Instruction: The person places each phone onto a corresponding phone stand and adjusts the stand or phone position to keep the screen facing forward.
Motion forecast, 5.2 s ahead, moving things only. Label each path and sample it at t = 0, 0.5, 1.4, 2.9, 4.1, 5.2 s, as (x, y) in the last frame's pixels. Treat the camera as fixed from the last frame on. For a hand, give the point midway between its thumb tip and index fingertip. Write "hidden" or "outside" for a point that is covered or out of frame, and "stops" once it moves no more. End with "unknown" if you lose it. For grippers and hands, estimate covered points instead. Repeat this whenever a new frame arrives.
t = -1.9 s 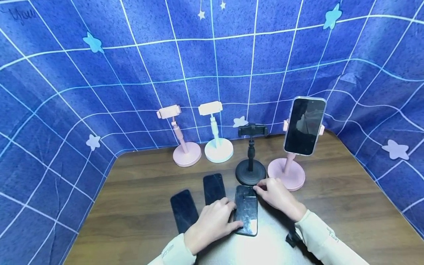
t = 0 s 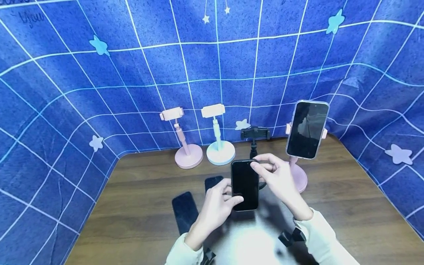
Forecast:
black smartphone: (244, 185) (245, 172) (227, 154) (239, 144) (242, 140) (253, 132)
left hand: (238, 192) (237, 178) (220, 165) (222, 168) (229, 163) (236, 152)
right hand: (249, 162) (253, 157) (235, 171) (241, 161) (247, 157) (254, 148)

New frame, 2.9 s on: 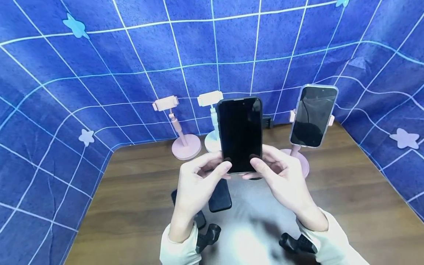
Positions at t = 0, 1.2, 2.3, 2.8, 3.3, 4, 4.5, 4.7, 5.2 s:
black smartphone: (240, 135) (243, 132) (254, 122) (260, 119) (258, 119) (258, 119) (256, 121) (256, 122) (256, 124)
left hand: (224, 162) (231, 157) (237, 144) (242, 142) (237, 133) (246, 118) (244, 119) stops
right hand: (244, 154) (250, 150) (256, 139) (260, 135) (260, 134) (260, 134) (270, 128) stops

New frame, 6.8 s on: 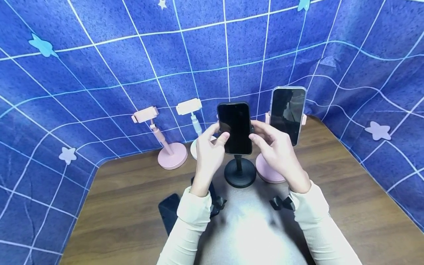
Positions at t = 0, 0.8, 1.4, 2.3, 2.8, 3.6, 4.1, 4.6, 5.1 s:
left hand: (224, 129) (224, 129) (224, 127) (227, 159) (208, 170) (187, 148) (188, 131) (188, 121) (191, 121)
right hand: (247, 129) (247, 127) (248, 126) (237, 159) (217, 173) (202, 168) (201, 162) (197, 158) (202, 160)

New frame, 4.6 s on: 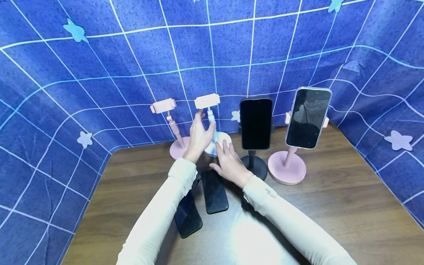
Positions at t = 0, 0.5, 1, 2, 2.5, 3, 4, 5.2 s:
light blue phone stand: (213, 125) (213, 126) (213, 131) (212, 142) (212, 145) (212, 149) (213, 153) (213, 152)
left hand: (204, 116) (207, 116) (207, 122) (207, 136) (207, 138) (207, 143) (209, 146) (203, 185)
right hand: (209, 153) (213, 155) (221, 159) (221, 171) (222, 176) (223, 181) (226, 186) (219, 207)

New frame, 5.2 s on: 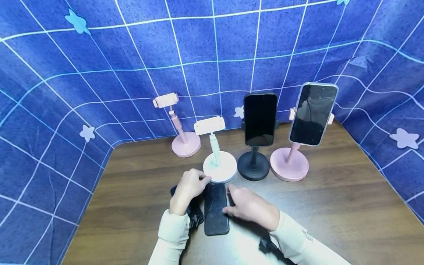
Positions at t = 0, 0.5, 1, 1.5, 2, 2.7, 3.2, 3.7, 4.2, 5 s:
black smartphone: (216, 209) (215, 211) (214, 211) (213, 212) (212, 211) (203, 201) (199, 191) (207, 169) (214, 143) (199, 132)
left hand: (205, 181) (205, 184) (205, 183) (208, 183) (208, 179) (191, 166) (193, 155) (210, 164) (210, 167) (205, 161)
right hand: (221, 202) (220, 210) (220, 212) (220, 213) (221, 214) (208, 194) (212, 175) (220, 158) (220, 150) (217, 154)

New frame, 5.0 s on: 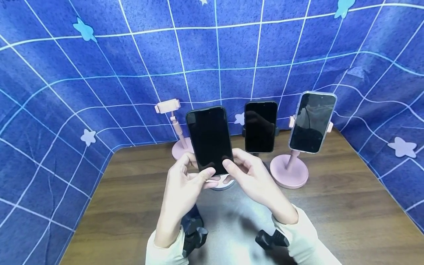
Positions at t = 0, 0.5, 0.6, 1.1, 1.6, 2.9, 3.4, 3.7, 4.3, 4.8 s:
black smartphone: (210, 141) (212, 140) (211, 139) (216, 136) (214, 136) (212, 131) (211, 132) (208, 132) (207, 139) (206, 140)
light blue phone stand: (221, 186) (221, 186) (221, 186) (221, 186) (221, 186) (221, 186) (221, 186) (214, 164) (213, 170) (213, 173)
left hand: (206, 167) (208, 164) (208, 163) (203, 153) (192, 137) (201, 129) (199, 129) (198, 130) (196, 136) (194, 136)
right hand: (218, 160) (218, 161) (217, 161) (219, 157) (217, 154) (215, 148) (214, 151) (216, 146) (214, 137) (216, 137)

